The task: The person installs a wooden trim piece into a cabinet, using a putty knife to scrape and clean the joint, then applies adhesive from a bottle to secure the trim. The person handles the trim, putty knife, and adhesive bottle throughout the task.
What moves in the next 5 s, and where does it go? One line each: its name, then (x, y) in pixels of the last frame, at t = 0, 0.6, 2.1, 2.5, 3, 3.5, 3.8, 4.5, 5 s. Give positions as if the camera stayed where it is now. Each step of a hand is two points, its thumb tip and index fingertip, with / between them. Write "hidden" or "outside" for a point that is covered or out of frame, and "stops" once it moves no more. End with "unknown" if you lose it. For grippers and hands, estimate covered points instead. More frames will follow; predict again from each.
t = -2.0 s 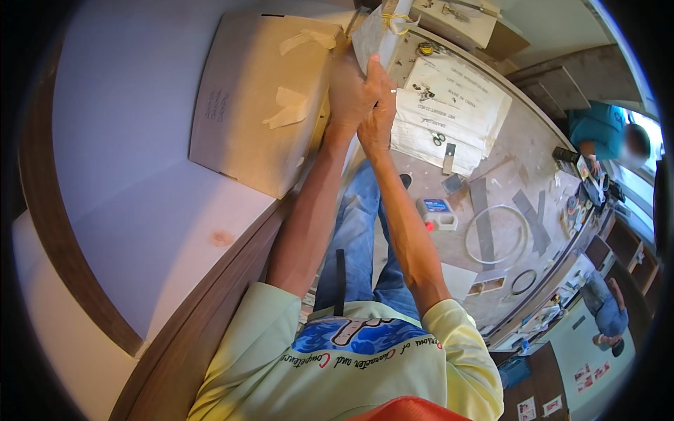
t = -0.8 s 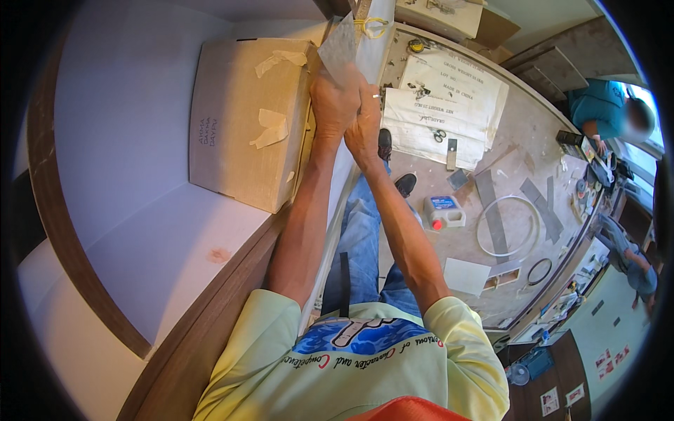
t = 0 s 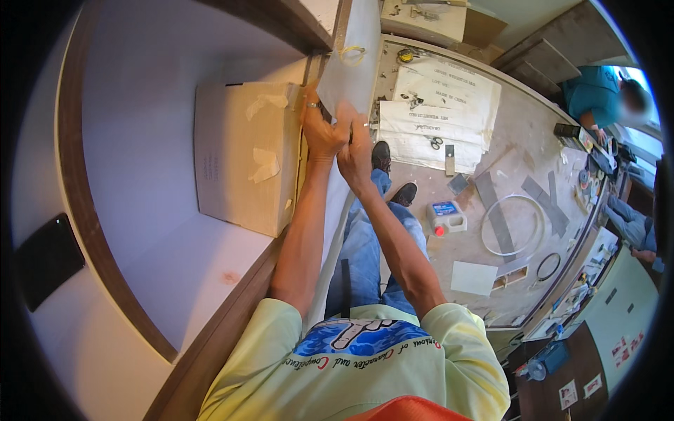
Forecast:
wide putty knife with black and yellow handle: (341, 105) (394, 79) hidden hidden hidden hidden hidden hidden hidden
left hand: (342, 101)/(331, 84) (345, 101)/(339, 86) outside/(96, 48) unknown
right hand: (341, 128)/(346, 104) (379, 97)/(403, 81) unknown

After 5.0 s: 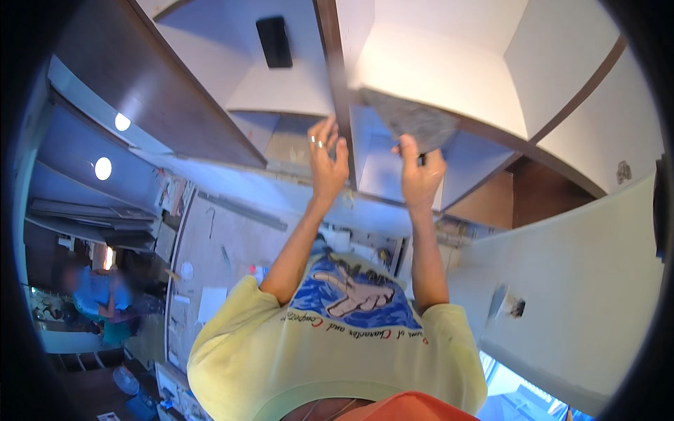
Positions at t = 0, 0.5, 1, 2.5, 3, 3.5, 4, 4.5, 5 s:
wide putty knife with black and yellow handle: (416, 131) (416, 204) (427, 243) (370, 260) (331, 234) (324, 204) (324, 184) stops
left hand: (342, 140)/(333, 115) (350, 151)/(339, 132) (355, 163)/(341, 155) (342, 206)/(352, 189) (321, 215)/(329, 211) (319, 192)/(330, 200) (313, 191)/(326, 184) (322, 190)/(331, 189) (327, 189)/(330, 193)
right hand: (401, 139)/(403, 139) (405, 209)/(404, 210) (419, 247)/(418, 248) (366, 254)/(368, 255) (325, 230)/(326, 230) (311, 212)/(329, 211) (313, 187)/(329, 190) (317, 183)/(333, 190) (317, 180)/(333, 189)

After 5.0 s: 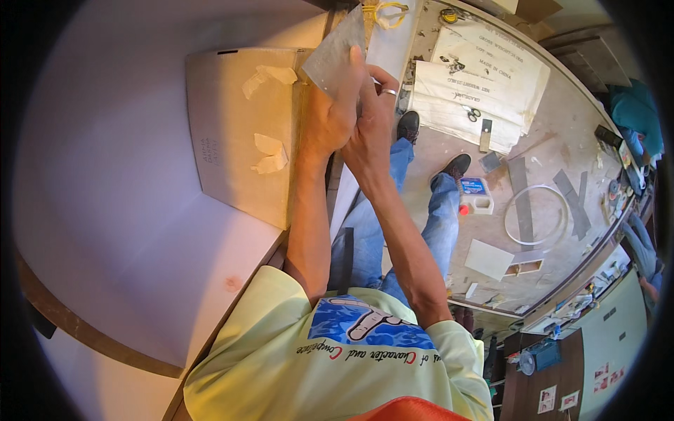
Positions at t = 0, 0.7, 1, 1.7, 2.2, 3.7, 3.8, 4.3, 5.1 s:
wide putty knife with black and yellow handle: (341, 65) (337, 51) (338, 52) (336, 51) (335, 53) (506, 64) (508, 63) (480, 28) (412, 31)
left hand: (356, 67)/(364, 61) (346, 55)/(360, 60) (356, 60)/(366, 58) (356, 57)/(364, 55) (346, 55)/(372, 76) (361, 28)/(348, 25) (360, 23)/(347, 25) (337, 24)/(333, 35) (332, 34)/(326, 38)
right hand: (332, 98)/(355, 54) (331, 90)/(352, 48) (332, 90)/(352, 49) (330, 94)/(354, 50) (329, 96)/(353, 51) (488, 58)/(472, 59) (492, 61)/(476, 62) (470, 31)/(460, 40) (407, 37)/(405, 54)

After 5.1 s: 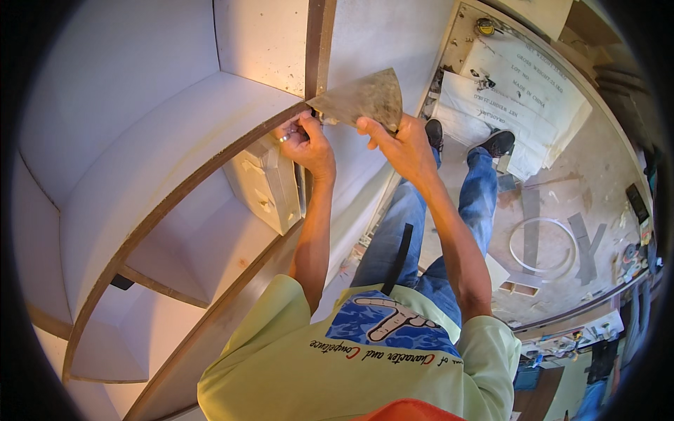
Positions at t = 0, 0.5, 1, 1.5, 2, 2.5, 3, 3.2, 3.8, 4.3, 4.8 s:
wide putty knife with black and yellow handle: (374, 107) (374, 115) (374, 114) (374, 98) (371, 92) (360, 65) (348, 61) (348, 59) (385, 61) (351, 60) (353, 59)
left hand: (304, 113)/(301, 116) (304, 115)/(301, 115) (303, 115)/(302, 115) (301, 119)/(302, 114) (301, 121)/(302, 115) (302, 122)/(302, 115) (302, 122)/(304, 114) (303, 124)/(304, 116) (305, 131)/(310, 123) (275, 130)/(270, 122) (276, 120)/(269, 109)
right hand: (360, 123)/(366, 129) (358, 129)/(360, 135) (357, 129)/(358, 136) (363, 111)/(365, 120) (363, 108)/(366, 115) (359, 88)/(372, 90) (351, 78)/(370, 68) (356, 79)/(375, 74) (375, 79)/(375, 84) (355, 65)/(345, 76) (350, 69)/(342, 77)

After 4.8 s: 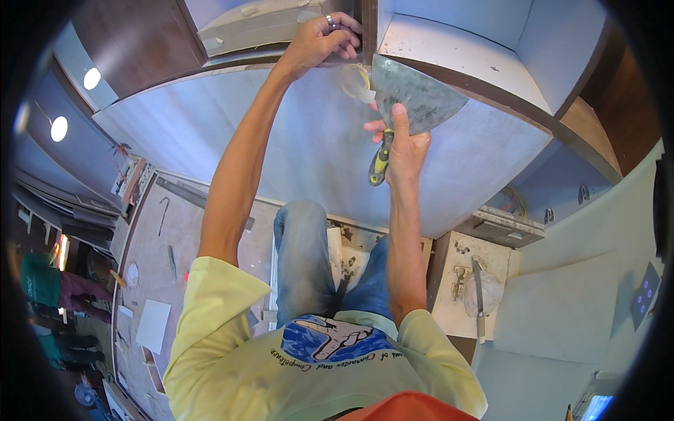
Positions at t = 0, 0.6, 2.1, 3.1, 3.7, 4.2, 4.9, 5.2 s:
wide putty knife with black and yellow handle: (406, 109) (402, 110) (428, 87) (480, 110) (444, 83) (441, 66) (440, 62) (440, 60)
left hand: (347, 35)/(358, 34) (346, 35)/(360, 34) (344, 34)/(361, 32) (379, 52)/(359, 35) (376, 54)/(357, 38) (375, 57)/(358, 38) (345, 49)/(360, 35) (344, 49)/(361, 35)
right hand: (400, 103)/(384, 99) (397, 105)/(382, 100) (418, 87)/(409, 88) (468, 111)/(460, 107) (432, 84)/(423, 85) (430, 71)/(424, 73) (431, 63)/(424, 65) (430, 66)/(424, 67)

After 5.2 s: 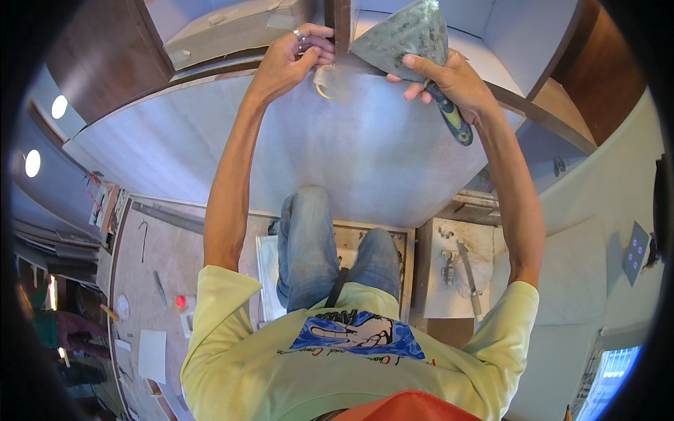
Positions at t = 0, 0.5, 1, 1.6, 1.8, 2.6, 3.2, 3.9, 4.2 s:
wide putty knife with black and yellow handle: (413, 55) (409, 68) (407, 70) (455, 34) (455, 42) (450, 51) stops
left hand: (315, 50)/(332, 35) (316, 48)/(333, 35) (315, 49)/(334, 36) (314, 51)/(335, 36) (315, 51)/(336, 35) (319, 54)/(341, 34) (312, 73)/(336, 50) (329, 83)/(333, 97) (325, 89)/(331, 101)
right hand: (404, 62)/(397, 62) (400, 68)/(389, 72) (399, 70)/(387, 71) (468, 49)/(460, 25) (462, 50)/(445, 27) (360, 62)/(362, 54) (344, 65)/(354, 71) (346, 82)/(349, 88) (347, 90)/(356, 93)

